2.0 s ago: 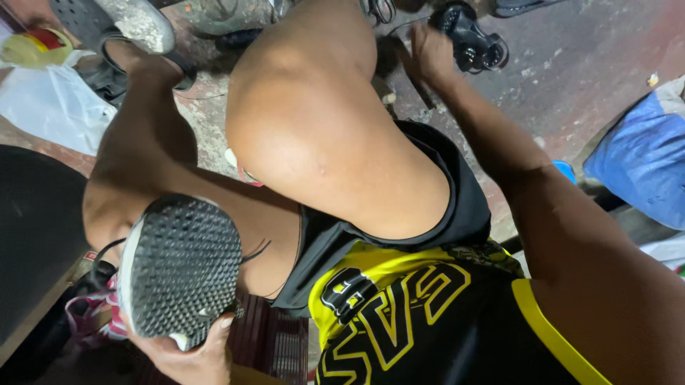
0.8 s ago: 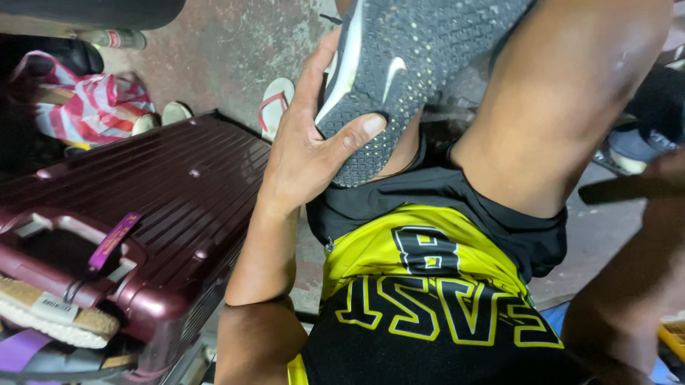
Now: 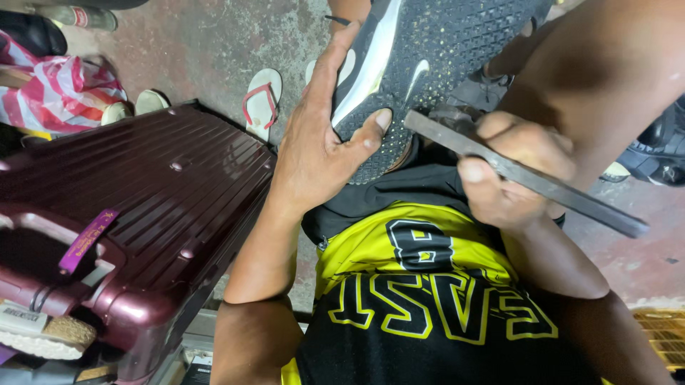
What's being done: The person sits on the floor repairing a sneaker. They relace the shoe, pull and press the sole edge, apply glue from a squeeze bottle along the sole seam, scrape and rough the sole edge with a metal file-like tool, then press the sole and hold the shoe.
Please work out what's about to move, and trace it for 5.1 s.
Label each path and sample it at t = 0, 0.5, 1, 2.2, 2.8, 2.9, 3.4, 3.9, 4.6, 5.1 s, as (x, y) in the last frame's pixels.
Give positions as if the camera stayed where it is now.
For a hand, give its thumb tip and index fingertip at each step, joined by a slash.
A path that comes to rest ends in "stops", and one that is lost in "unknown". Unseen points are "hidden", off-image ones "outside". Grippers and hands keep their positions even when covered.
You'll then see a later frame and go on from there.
metal file-like tool with wooden handle: (522, 174) (493, 164) (475, 138) (486, 133) (479, 130) (491, 116) (495, 144) (474, 146) (509, 124) (494, 149)
left hand: (384, 119)/(346, 32) (392, 116)/(354, 34) (398, 105)/(377, 34) (401, 107)/(372, 36) (403, 105)/(374, 38) (399, 104)/(370, 33) (396, 107)/(369, 38) (396, 108)/(374, 35) (391, 102)/(370, 39) (398, 103)/(374, 25)
right hand: (469, 165)/(489, 149) (440, 137)/(465, 142) (427, 112)/(440, 107) (432, 102)/(452, 109) (425, 94)/(446, 109) (442, 93)/(454, 109) (440, 119)/(458, 118) (418, 108)/(445, 118) (459, 105)/(475, 119) (432, 111)/(466, 127)

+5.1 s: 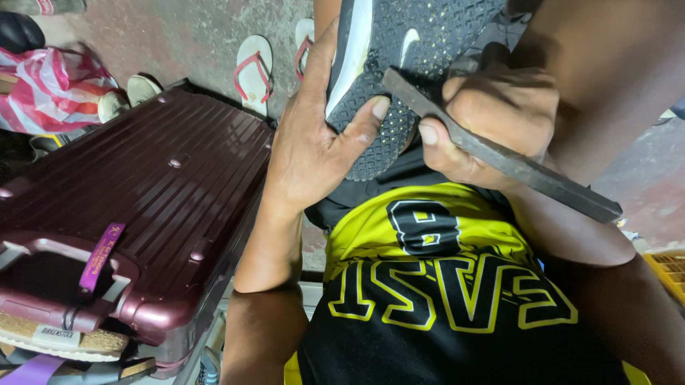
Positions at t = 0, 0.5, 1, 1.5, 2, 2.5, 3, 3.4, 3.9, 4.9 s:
metal file-like tool with wooden handle: (495, 152) (503, 138) (489, 148) (460, 162) (500, 144) (476, 159) (465, 158) (490, 139) (488, 151) (488, 132)
left hand: (383, 106)/(344, 17) (377, 105)/(341, 28) (378, 109)/(340, 25) (377, 110)/(339, 21) (374, 109)/(344, 27) (379, 109)/(342, 24) (380, 110)/(338, 25) (379, 109)/(342, 20) (380, 111)/(340, 27) (383, 110)/(339, 31)
right hand: (420, 118)/(462, 128) (427, 117)/(464, 122) (418, 122)/(459, 128) (398, 120)/(449, 132) (435, 123)/(465, 122) (408, 119)/(448, 126) (396, 115)/(441, 123) (422, 117)/(446, 118) (424, 126)/(466, 133) (429, 111)/(446, 109)

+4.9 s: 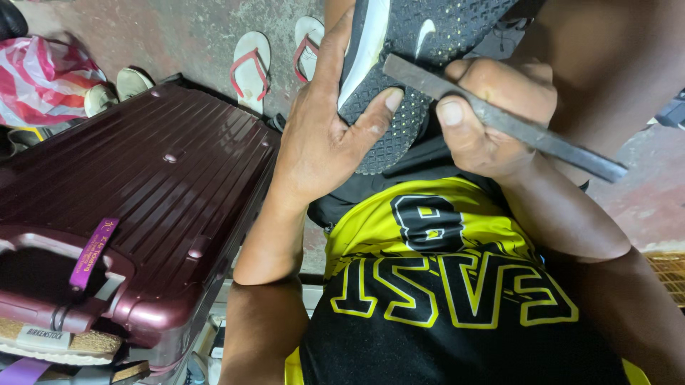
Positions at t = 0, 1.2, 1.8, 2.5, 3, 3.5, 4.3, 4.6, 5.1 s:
black sneaker with white midsole: (420, 45) (418, 49) (421, 45) (411, 43) (416, 45) (418, 43) (343, 48) (353, 16) (435, 23)
metal file-like tool with wooden handle: (503, 121) (486, 142) (489, 142) (503, 139) (496, 125) (559, 100) (520, 157) (540, 175) (497, 186)
left hand: (396, 99)/(356, 16) (408, 97)/(341, 28) (412, 98)/(341, 24) (393, 96)/(337, 19) (405, 100)/(341, 17) (383, 103)/(348, 17) (315, 114)/(253, 5) (346, 100)/outside (403, 97)/outside
right hand: (445, 99)/(459, 99) (412, 94)/(445, 117) (408, 91)/(447, 116) (433, 103)/(455, 111) (420, 84)/(454, 108) (497, 87)/(508, 102) (480, 156)/(477, 131) (487, 166)/(485, 142) (445, 153)/(481, 146)

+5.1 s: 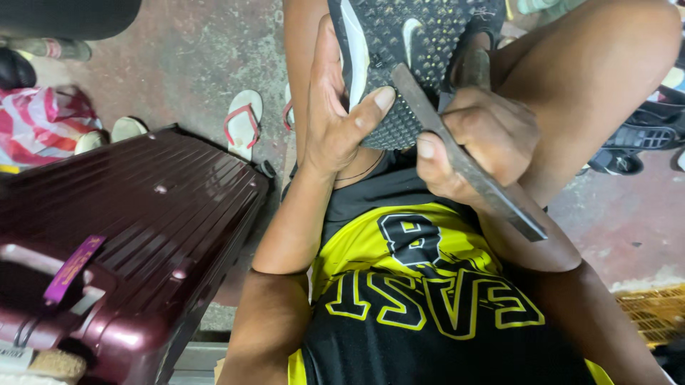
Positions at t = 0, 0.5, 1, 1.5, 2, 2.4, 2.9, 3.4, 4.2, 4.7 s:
black sneaker with white midsole: (407, 45) (403, 45) (400, 42) (415, 55) (437, 88) (436, 96) (446, 94) (451, 89) (450, 78) (445, 71)
metal file-like tool with wooden handle: (466, 160) (463, 146) (456, 131) (528, 137) (547, 186) (547, 164) (547, 173) (553, 172) (529, 163) (515, 147)
left hand: (386, 99)/(364, 22) (391, 89)/(371, 23) (389, 90)/(373, 25) (380, 97)/(392, 28) (395, 120)/(423, 53) (407, 117)/(436, 64) (418, 118)/(443, 60) (420, 115)/(447, 64) (414, 108)/(441, 49) (406, 109)/(440, 40)
right hand: (422, 133)/(449, 134) (419, 108)/(443, 117) (413, 94)/(440, 100) (467, 109)/(508, 123) (467, 162)/(513, 159) (447, 141)/(507, 138) (466, 140)/(525, 144) (468, 140)/(522, 137) (458, 121)/(511, 120) (444, 110)/(491, 104)

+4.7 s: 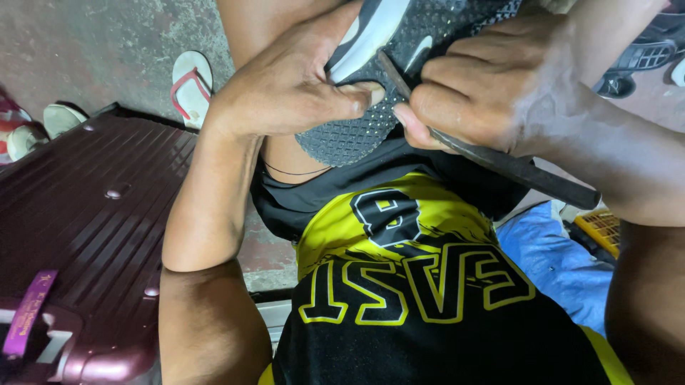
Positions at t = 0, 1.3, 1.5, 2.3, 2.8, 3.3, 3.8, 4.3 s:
black sneaker with white midsole: (405, 51) (383, 55) (387, 46) (374, 27) (375, 22) (377, 21) outside outside
metal file-like tool with wooden handle: (484, 153) (478, 137) (470, 138) (451, 95) (473, 96) (444, 114) (522, 32) (562, 27)
left hand: (363, 102)/(395, 9) (362, 86)/(370, 13) (373, 81)/(376, 1) (365, 58)/outside (360, 58)/outside (369, 57)/outside (376, 32)/outside (433, 5)/outside
right hand: (403, 108)/(457, 101) (399, 100)/(452, 102) (404, 82)/(447, 92) (400, 53)/(431, 62) (428, 67)/(448, 71) (401, 60)/(437, 73) (451, 64)/outside (435, 47)/outside

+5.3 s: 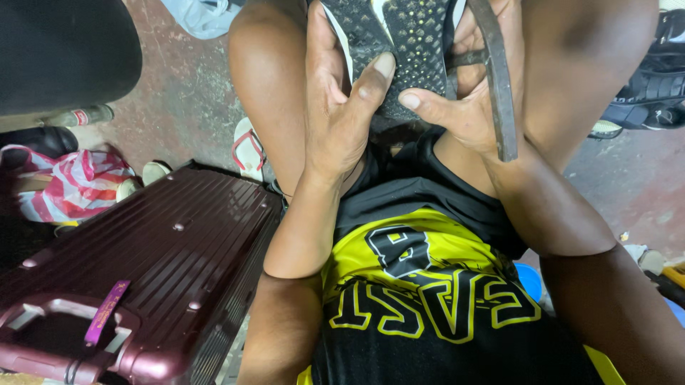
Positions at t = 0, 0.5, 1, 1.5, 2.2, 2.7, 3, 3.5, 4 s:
black sneaker with white midsole: (396, 37) (386, 53) (401, 48) (397, 33) (385, 34) (370, 26) outside outside outside
metal file-like tool with wooden handle: (498, 70) (492, 80) (504, 67) (494, 60) (480, 58) (486, 47) (471, 21) (491, 25) (566, 20)
left hand: (388, 63)/(360, 1) (375, 74)/(357, 27) (364, 66)/(360, 19) (354, 20)/(361, 13) (346, 13)/outside (263, 34)/outside outside outside outside
right hand: (413, 94)/(488, 3) (403, 106)/(454, 23) (423, 86)/(438, 3) (414, 75)/(436, 22) (398, 82)/(429, 7) (401, 80)/outside (408, 17)/outside (441, 17)/(440, 6) (485, 7)/outside

